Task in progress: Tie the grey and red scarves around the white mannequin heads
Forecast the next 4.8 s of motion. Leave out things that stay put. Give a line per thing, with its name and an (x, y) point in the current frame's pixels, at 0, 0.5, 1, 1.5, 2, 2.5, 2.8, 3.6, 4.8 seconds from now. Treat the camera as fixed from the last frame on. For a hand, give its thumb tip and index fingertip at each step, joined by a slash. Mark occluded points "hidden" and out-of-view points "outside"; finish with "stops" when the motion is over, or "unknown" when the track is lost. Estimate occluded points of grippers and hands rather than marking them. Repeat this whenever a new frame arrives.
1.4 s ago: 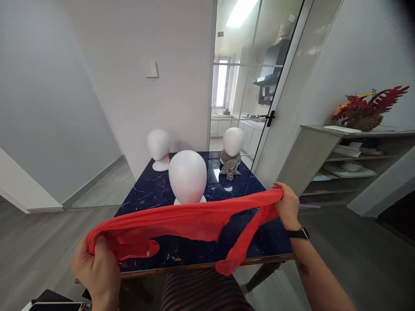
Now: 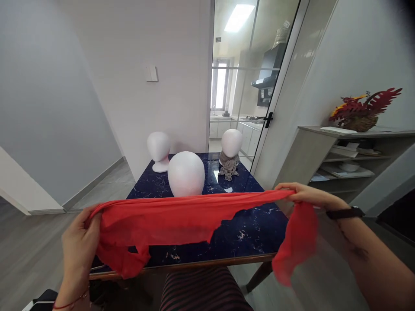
long coral-red scarf: (191, 218) (194, 224) (201, 222) (205, 225) (208, 220) (225, 222) (214, 231) (218, 230) (225, 221)
left hand: (102, 213)/(108, 206) (112, 219)/(118, 213) (140, 234)/(144, 232) (155, 242)/(157, 239) (149, 255)/(160, 246) (142, 265)/(159, 243) (133, 249)/(143, 229) (165, 241)/(172, 236) (157, 250)/(159, 257)
right hand: (279, 205)/(273, 201) (283, 173)/(286, 180) (262, 207)/(261, 207) (232, 214)/(224, 206) (243, 223)/(232, 209) (161, 270)/(164, 252) (196, 220)/(201, 228) (207, 211)/(209, 218) (232, 220)/(234, 219)

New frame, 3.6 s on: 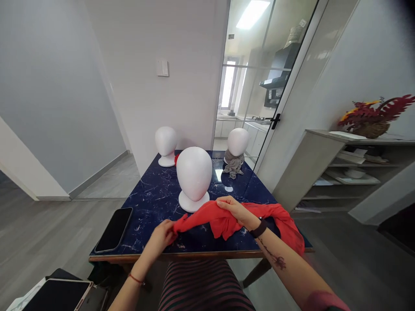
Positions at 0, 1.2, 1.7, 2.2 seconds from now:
long coral-red scarf: (224, 222) (233, 213) (240, 161) (219, 168)
left hand: (172, 229)/(178, 225) (167, 236)/(168, 242) (150, 179)/(153, 190) (166, 167)/(166, 164)
right hand: (216, 203)/(216, 210) (241, 212)/(241, 212) unknown

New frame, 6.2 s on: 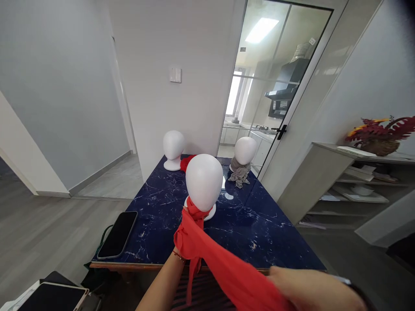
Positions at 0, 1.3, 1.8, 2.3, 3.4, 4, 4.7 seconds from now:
long coral-red scarf: (198, 240) (189, 205) (198, 218) (202, 221) (203, 222) (202, 227) (207, 224)

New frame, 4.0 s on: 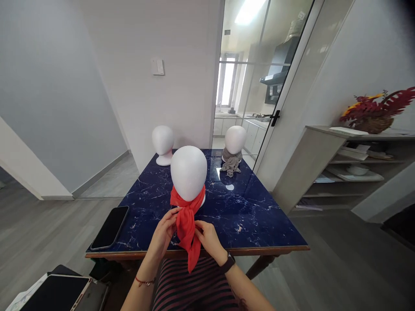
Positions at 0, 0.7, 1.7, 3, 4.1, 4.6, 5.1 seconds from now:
long coral-red scarf: (187, 216) (192, 213) (189, 209) (187, 206) (192, 208) (190, 211) (190, 211)
left hand: (178, 218)/(182, 209) (188, 216)/(193, 207) (184, 212)/(178, 207) (171, 220)/(169, 221) (198, 230)/(199, 235) (172, 206)/(171, 204) (177, 195)/(178, 198)
right hand: (194, 228)/(189, 228) (195, 226)/(193, 222) (188, 214)/(185, 206) (198, 202)/(196, 202) (196, 207)/(194, 202) (192, 229)/(192, 223) (199, 204)/(201, 189)

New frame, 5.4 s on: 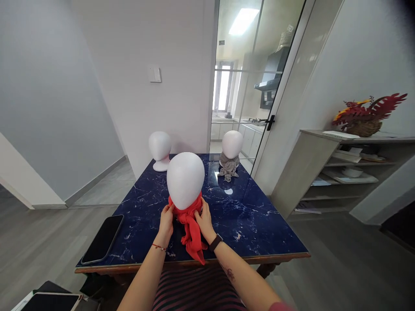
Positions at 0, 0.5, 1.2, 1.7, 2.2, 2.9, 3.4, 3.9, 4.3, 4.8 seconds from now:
long coral-red scarf: (189, 219) (187, 220) (187, 218) (185, 218) (184, 222) (185, 217) (186, 219) (186, 219) (220, 215) (250, 196)
white mannequin head: (185, 181) (185, 181) (185, 181) (185, 181) (185, 181) (185, 181) (185, 181) (184, 180) (216, 175) (244, 164)
left hand: (176, 204)/(175, 206) (183, 220)/(180, 208) (191, 224)/(180, 217) (186, 222)/(183, 216) (181, 243)/(182, 240) (182, 221)/(175, 213) (183, 217)/(185, 213) unknown
right hand: (198, 211)/(200, 197) (195, 212)/(198, 199) (195, 211)/(199, 201) (195, 211)/(200, 204) (195, 211)/(199, 206) (195, 211)/(192, 211) (192, 213)/(188, 210) (201, 200)/(198, 197) (232, 195)/(234, 191) (255, 180)/(255, 180)

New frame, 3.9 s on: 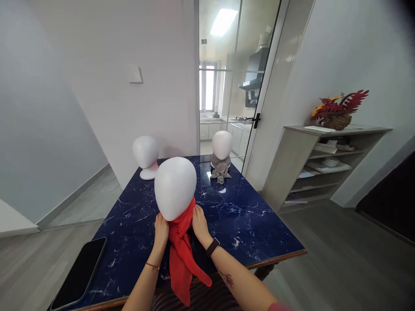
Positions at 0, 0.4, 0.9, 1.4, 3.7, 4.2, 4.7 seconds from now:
long coral-red scarf: (180, 233) (216, 224) (245, 197) (239, 188) stops
white mannequin head: (175, 189) (209, 180) (236, 165) (233, 160) stops
right hand: (195, 209)/(192, 205) (227, 199)/(228, 195) (248, 181)/(248, 180) (245, 175)/(243, 176) (209, 218)/(205, 221) stops

